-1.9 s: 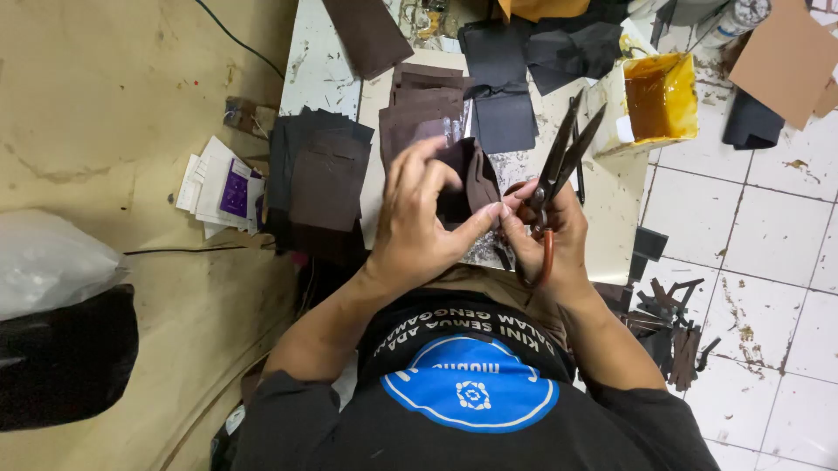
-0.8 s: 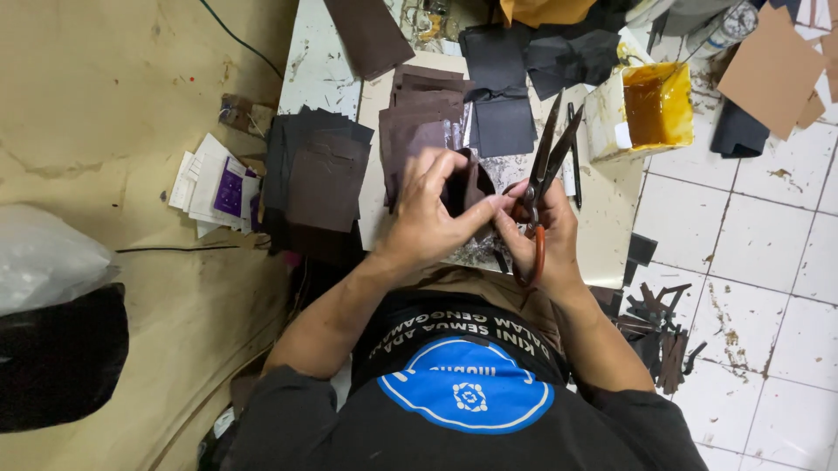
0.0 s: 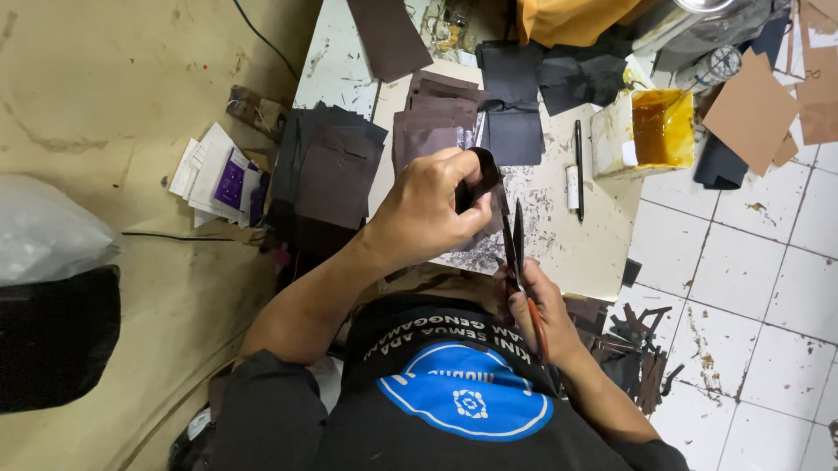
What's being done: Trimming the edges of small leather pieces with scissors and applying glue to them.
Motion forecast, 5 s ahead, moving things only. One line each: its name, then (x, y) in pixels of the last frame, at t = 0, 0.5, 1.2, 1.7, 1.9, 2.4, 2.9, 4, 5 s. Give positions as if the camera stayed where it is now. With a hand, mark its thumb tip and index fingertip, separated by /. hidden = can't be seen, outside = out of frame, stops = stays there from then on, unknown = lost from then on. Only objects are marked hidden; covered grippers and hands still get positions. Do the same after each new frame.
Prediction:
large scissors with orange handles: (519, 281) (515, 276) (516, 271) (516, 270) (516, 270) (513, 272) (512, 273) (510, 274) (538, 218)
brown leather piece: (481, 190) (485, 191) (485, 188) (486, 187) (485, 188) (481, 195) (478, 200) (475, 227) (302, 166)
left hand: (487, 198)/(476, 191) (491, 201)/(477, 191) (487, 196)/(475, 190) (488, 196)/(477, 188) (488, 195)/(476, 189) (488, 200)/(477, 195) (490, 200)/(475, 197) (490, 216)/(479, 220) (313, 182)/(266, 135)
right hand: (513, 293)/(494, 282) (508, 286)/(492, 282) (514, 283)/(492, 281) (519, 283)/(493, 280) (519, 282)/(493, 280) (517, 286)/(492, 282) (516, 288)/(490, 285) (509, 279)/(482, 278) (556, 225)/(517, 227)

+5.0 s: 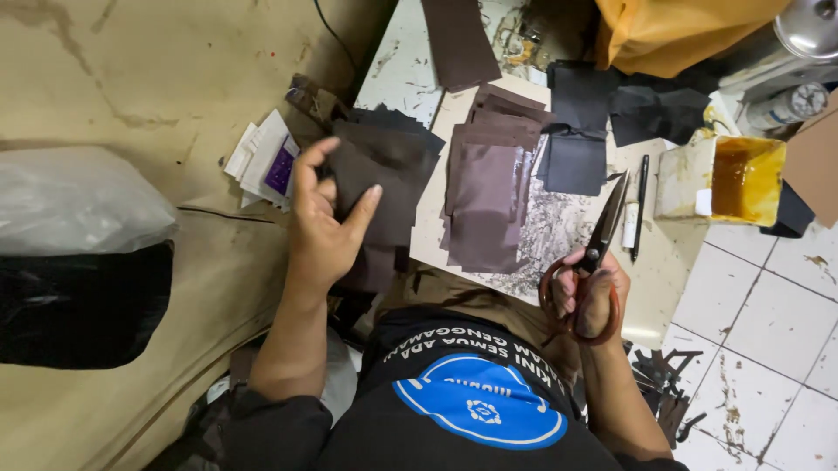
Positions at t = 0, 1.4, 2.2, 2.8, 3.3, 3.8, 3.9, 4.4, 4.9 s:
large scissors with orange handles: (593, 255) (599, 289) (620, 275) (621, 276) (618, 274) (620, 276) (628, 277) (603, 245) (596, 235)
brown leather piece: (373, 183) (421, 194) stops
brown leather piece: (484, 204) (484, 204) (484, 204) (484, 204) (486, 203) (509, 221) (526, 225) (540, 230) (545, 225)
left hand: (373, 192)/(335, 141) (523, 289)/(525, 263) (542, 324)/(538, 328) (515, 205)/(517, 180) (491, 174)/(485, 146) (519, 176)/(520, 137) (528, 181)/(531, 164) (555, 234)/(534, 166) (540, 245)/(539, 184)
right hand: (614, 267)/(567, 260) (623, 297)/(571, 290) (642, 285)/(592, 278) (636, 288)/(593, 278) (628, 285)/(591, 278) (602, 289)/(592, 277) (576, 290)/(593, 267) (554, 249)/(584, 234) (555, 241)/(575, 227)

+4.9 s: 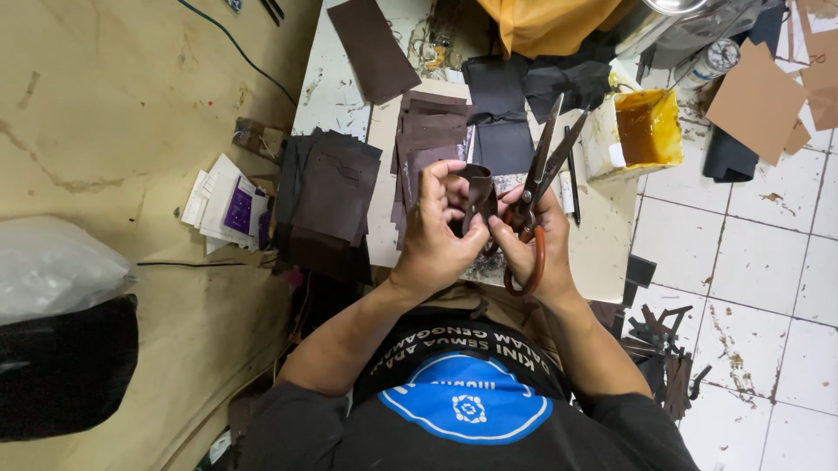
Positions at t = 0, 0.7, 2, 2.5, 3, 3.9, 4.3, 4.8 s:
large scissors with orange handles: (529, 201) (531, 206) (508, 278) (510, 278) (511, 280) stops
brown leather piece: (477, 200) (470, 211) (472, 198) (482, 195) (480, 198) (475, 216) (486, 229) (505, 241)
left hand: (477, 220)/(461, 164) (477, 223)/(474, 200) (473, 213)/(481, 172) (472, 210)/(479, 172) (472, 208)/(476, 170) (475, 215)/(482, 179) (484, 224)/(489, 189) (496, 236)/(498, 204)
right hand: (494, 216)/(509, 199) (494, 224)/(511, 204) (505, 292)/(492, 290) (511, 292)/(491, 291) (512, 293)/(493, 294) (515, 295)/(498, 300) (519, 297)/(492, 296) (530, 296)/(488, 292)

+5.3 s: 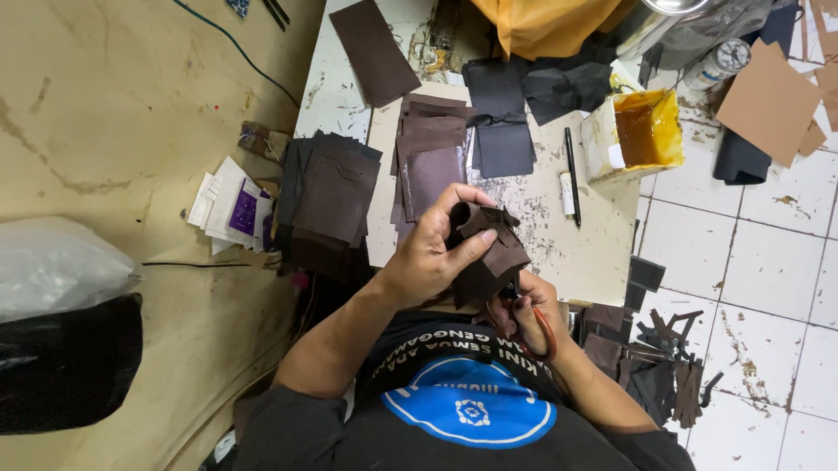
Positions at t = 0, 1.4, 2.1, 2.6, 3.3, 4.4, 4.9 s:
large scissors with orange handles: (513, 290) (506, 282) (506, 249) (485, 275) (489, 283) (513, 259) (527, 223)
brown leather piece: (487, 251) (475, 249) (448, 224) (422, 229) (424, 236) (419, 227) (333, 186)
left hand: (492, 241)/(495, 209) (478, 244)/(478, 209) (445, 215)/(439, 182) (420, 231)/(422, 189) (419, 240)/(427, 195) (427, 224)/(417, 186) (329, 194)/(297, 164)
right hand: (523, 295)/(491, 298) (520, 300)/(482, 293) (500, 258)/(492, 252) (483, 293)/(470, 282) (485, 301)/(474, 295) (515, 269)/(492, 269) (545, 229)/(509, 234)

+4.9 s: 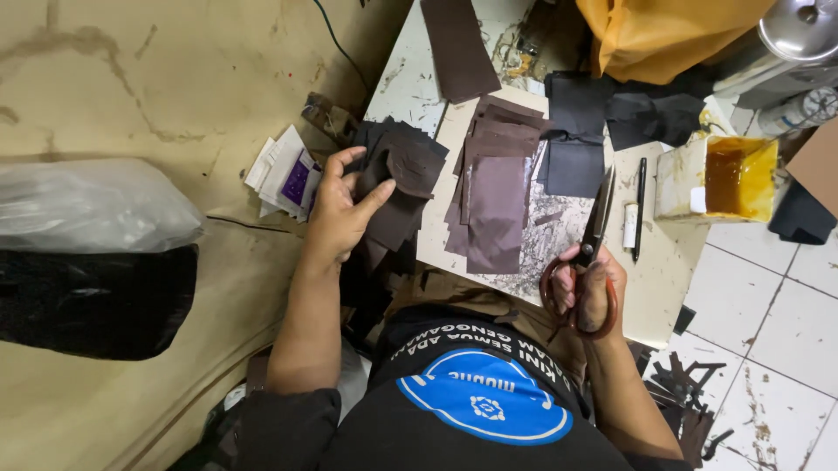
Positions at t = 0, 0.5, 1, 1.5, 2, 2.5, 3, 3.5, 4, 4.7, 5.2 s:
large scissors with orange handles: (588, 250) (593, 257) (614, 263) (613, 265) (616, 265) (615, 265) (616, 266) (618, 263) (603, 257) (595, 256) (606, 250)
brown leather piece: (496, 213) (496, 213) (496, 213) (496, 213) (496, 213) (496, 213) (496, 213) (497, 213) (545, 224) (536, 228) (539, 229)
left hand: (395, 184)/(368, 149) (379, 174)/(344, 141) (546, 237)/(551, 222) (544, 236)/(554, 231) (542, 302)/(541, 289) (516, 306)/(529, 299) (531, 235)/(525, 222) (500, 175)/(487, 159) (563, 231)/(553, 188) (547, 225)/(544, 218) (552, 241)/(553, 228)
right hand: (607, 260)/(565, 256) (609, 265)/(567, 260) (632, 275)/(588, 266) (629, 276)/(587, 269) (631, 276)/(588, 269) (631, 275)/(589, 268) (630, 275)/(590, 267) (629, 272)/(590, 267) (537, 269)/(584, 248) (534, 270)/(576, 247) (556, 252)/(583, 237)

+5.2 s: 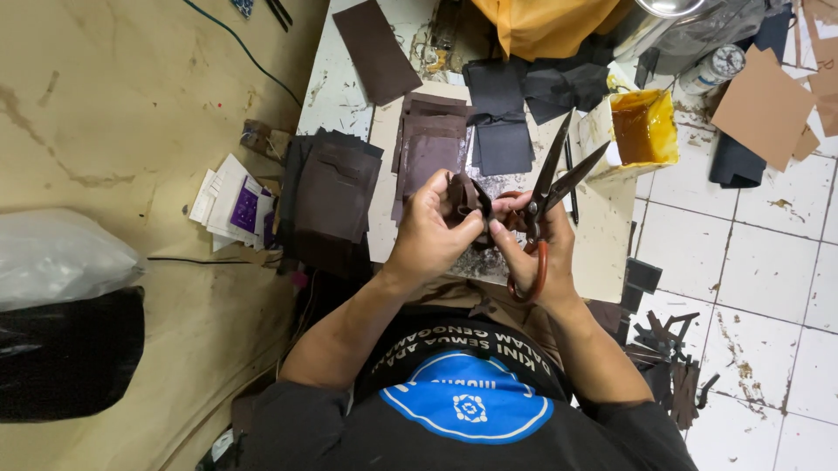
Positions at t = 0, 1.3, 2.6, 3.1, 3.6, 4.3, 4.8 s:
large scissors with orange handles: (536, 211) (537, 206) (509, 274) stops
left hand: (486, 212)/(483, 199) (486, 210)/(468, 212) (482, 198)/(473, 194) (482, 194)/(473, 191) (478, 190)/(465, 192) (479, 194)/(465, 197) (475, 194)/(461, 198)
right hand: (492, 221)/(513, 203) (498, 226)/(515, 205) (504, 285)/(490, 283) (504, 283)/(489, 281) (503, 283)/(489, 285) (514, 285)/(491, 286) (512, 285)/(491, 289)

